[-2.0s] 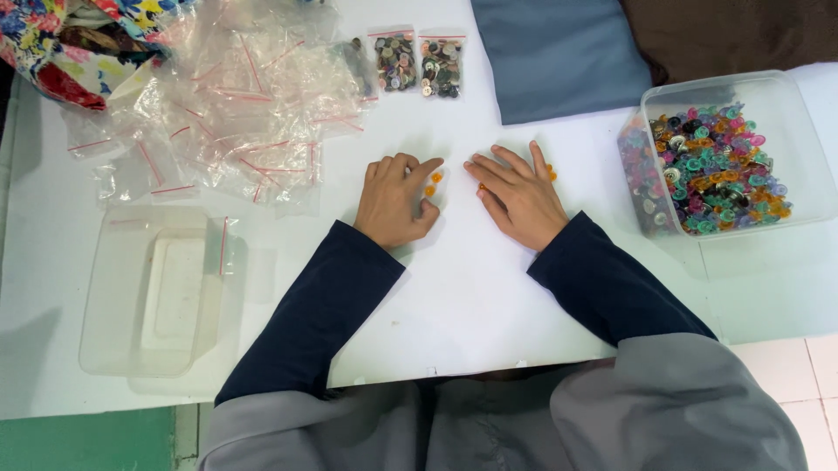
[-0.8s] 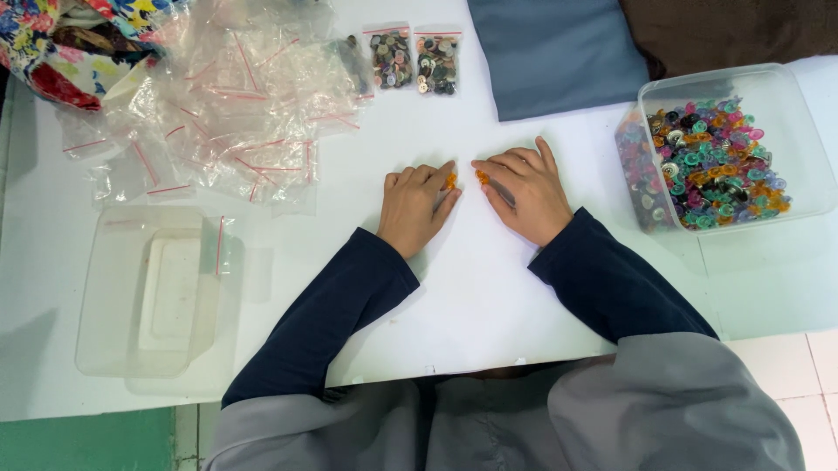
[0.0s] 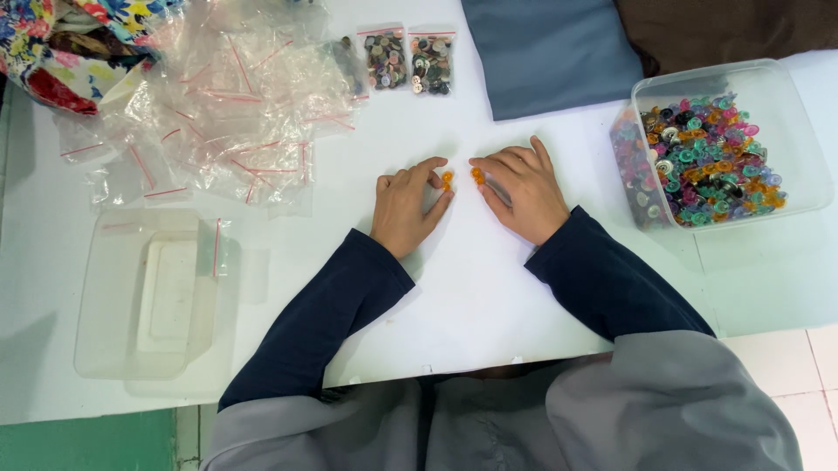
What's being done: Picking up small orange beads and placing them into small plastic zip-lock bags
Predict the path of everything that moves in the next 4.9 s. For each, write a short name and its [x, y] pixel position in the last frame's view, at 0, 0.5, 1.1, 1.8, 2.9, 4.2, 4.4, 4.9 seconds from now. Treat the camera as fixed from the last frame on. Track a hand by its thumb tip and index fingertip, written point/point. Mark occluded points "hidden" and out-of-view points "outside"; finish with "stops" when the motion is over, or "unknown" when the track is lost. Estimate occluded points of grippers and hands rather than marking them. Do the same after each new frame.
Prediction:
orange bead: hidden hidden hidden hidden hidden [457, 167] [400, 190] [408, 197]
orange bead: hidden hidden hidden hidden hidden [545, 171] [435, 193] [420, 193]
left hand: [447, 196]/[444, 164] [446, 202]/[443, 167] [672, 185]/[701, 134] [687, 162]/[700, 136] [730, 150]/[735, 126] [466, 174]/[458, 164] [404, 198]/[400, 186] [412, 207]/[406, 190]
right hand: [480, 186]/[473, 164] [498, 177]/[491, 151] [689, 178]/[728, 97] [714, 158]/[710, 125] [748, 138]/[732, 117] [541, 182]/[534, 142] [437, 204]/[434, 191] [421, 201]/[415, 188]

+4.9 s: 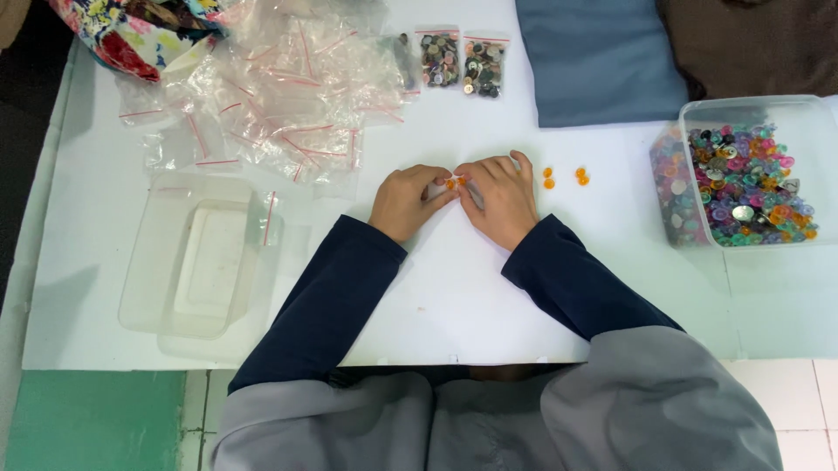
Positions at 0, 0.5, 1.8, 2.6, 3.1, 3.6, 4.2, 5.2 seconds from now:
small clear zip-lock bag: hidden hidden [398, 157] [435, 194] [426, 177] [413, 169] [415, 166] [449, 154]
left hand: [453, 192]/[449, 175] [373, 182]/[362, 168] [402, 167]/[394, 164] [428, 174]/[433, 168] [404, 162]/[410, 156] [390, 157]/[403, 156] [385, 155]/[400, 156] [425, 179]/[425, 168]
right hand: [462, 188]/[458, 175] [412, 177]/[406, 160] [434, 171]/[424, 134] [455, 190]/[469, 159] [434, 207]/[437, 182] [437, 201]/[438, 192] [433, 212]/[443, 222] [467, 174]/[462, 179]

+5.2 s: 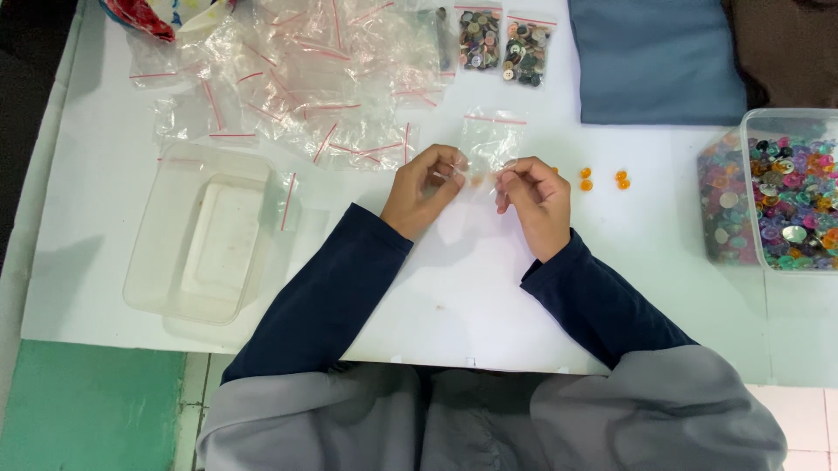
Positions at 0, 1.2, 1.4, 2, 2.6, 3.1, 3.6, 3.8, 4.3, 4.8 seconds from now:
small clear zip-lock bag: [490, 150] [459, 206] [455, 205] [459, 203] [450, 192] [428, 169] [459, 207] [458, 202] [452, 176] [464, 202]
orange bead: [475, 181] hidden hidden hidden hidden hidden [496, 173] [463, 204] [457, 204] hidden
left hand: [462, 176]/[463, 164] [474, 173]/[474, 177] [476, 177]/[473, 174] [462, 162]/[485, 163] [463, 162]/[477, 158] [411, 123]/[446, 129] [477, 179]/[494, 179] [470, 170]/[488, 175] [435, 134]/[469, 137] [469, 164]/[492, 174]
right hand: [506, 174]/[500, 178] [493, 178]/[487, 171] [489, 182]/[486, 173] [490, 186]/[484, 185] [495, 194]/[487, 175] [482, 195]/[464, 188] [495, 180]/[495, 165] [499, 182]/[490, 162] [524, 183]/[510, 171] [524, 164]/[523, 154]

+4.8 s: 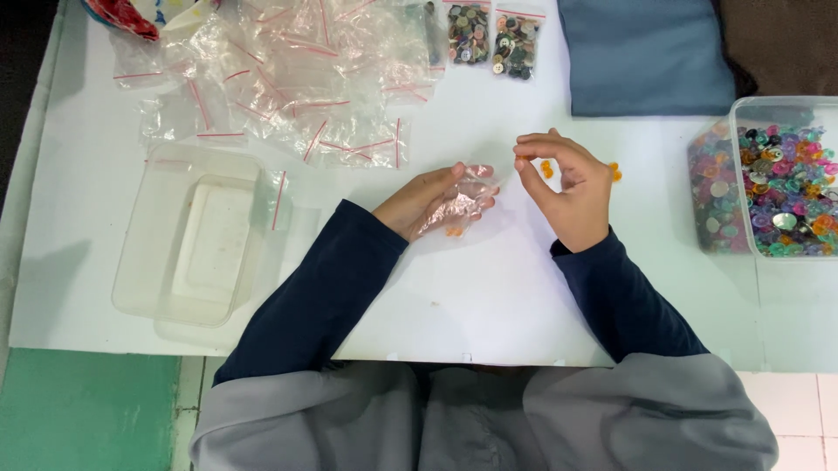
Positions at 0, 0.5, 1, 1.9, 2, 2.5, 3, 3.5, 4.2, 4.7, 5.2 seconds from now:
small clear zip-lock bag: [458, 200] [462, 197] [447, 180] [505, 188] [507, 187] [503, 186] [511, 197] [502, 176] [508, 200] [508, 175] [544, 143]
pair of orange beads: [578, 173] [578, 173] [531, 176] [546, 155] hidden hidden hidden hidden hidden hidden hidden
orange bead: [613, 167] [613, 167] [613, 167] [613, 167] [613, 167] [576, 163] [559, 153] hidden hidden hidden hidden
orange bead: [617, 175] [617, 175] [617, 175] [617, 175] [617, 175] [617, 175] [617, 175] [617, 175] [540, 167] hidden hidden
left hand: [462, 163]/[486, 172] [462, 159]/[487, 168] [429, 137]/[467, 143] [509, 147]/[535, 160] [509, 146]/[536, 161] [502, 142]/[533, 159] [518, 165]/[538, 171] [490, 134]/[526, 142] [517, 172]/[535, 174] [490, 134]/[523, 139] [524, 180]/[524, 164]
right hand: [517, 161]/[516, 151] [542, 146]/[530, 139] [535, 183]/[530, 175] [557, 168]/[535, 144] [565, 165]/[543, 133] [579, 170]/[580, 149] [551, 163]/[555, 141] [614, 149]/[624, 130] [535, 176]/[540, 149] [530, 182]/[547, 135] [528, 177]/[528, 164]

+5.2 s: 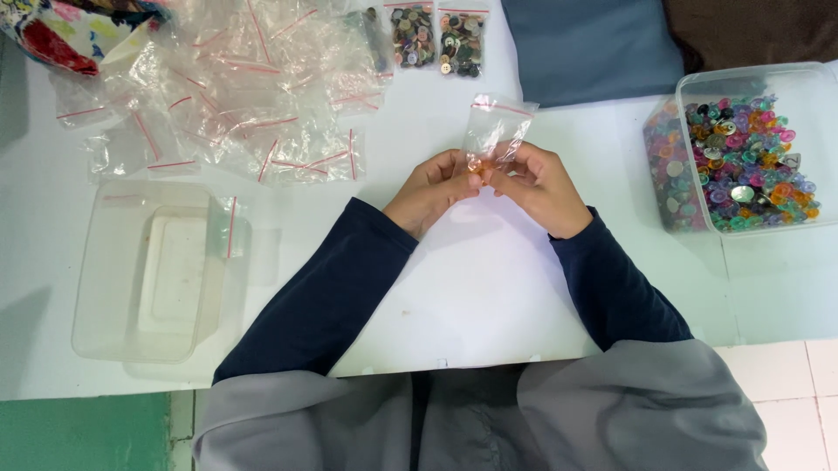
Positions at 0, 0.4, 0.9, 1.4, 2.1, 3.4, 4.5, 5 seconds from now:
left hand: [479, 178]/[480, 162] [483, 187]/[480, 170] [477, 177]/[473, 159] [486, 172]/[480, 150] [476, 160]/[477, 149] [469, 152]/[473, 152] [463, 151]/[465, 155] [468, 157]/[471, 161]
right hand: [483, 176]/[481, 162] [484, 181]/[483, 163] [483, 167]/[485, 140] [484, 155]/[487, 134] [484, 156]/[485, 131] [477, 161]/[481, 135] [501, 160]/[490, 164] [495, 165]/[485, 143]

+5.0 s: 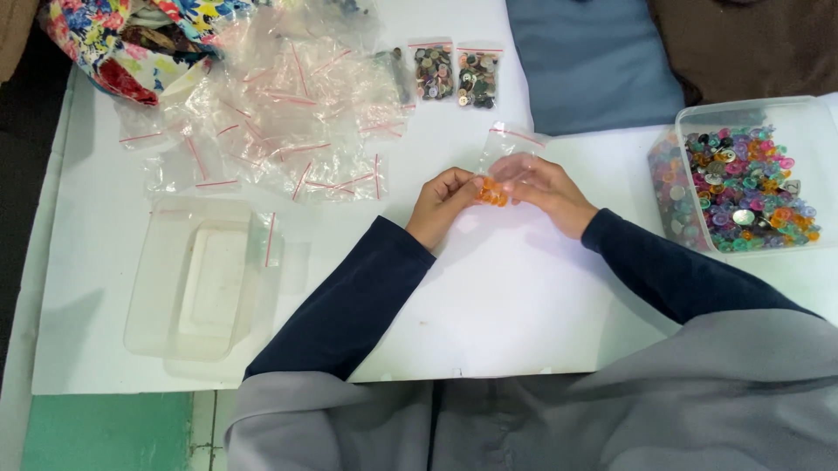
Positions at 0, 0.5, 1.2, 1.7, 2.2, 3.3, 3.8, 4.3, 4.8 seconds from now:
small clear zip-lock bag: [507, 165] [510, 182] [511, 168] [507, 170] [508, 166] [506, 161] [508, 161] [508, 166] [505, 169]
left hand: [478, 181]/[481, 184] [494, 206]/[486, 179] [491, 192]/[487, 173] [491, 199]/[488, 188] [488, 198]/[483, 196] [493, 194]/[487, 189] [499, 196]/[493, 188] [488, 183]/[485, 180] [484, 184]/[483, 186]

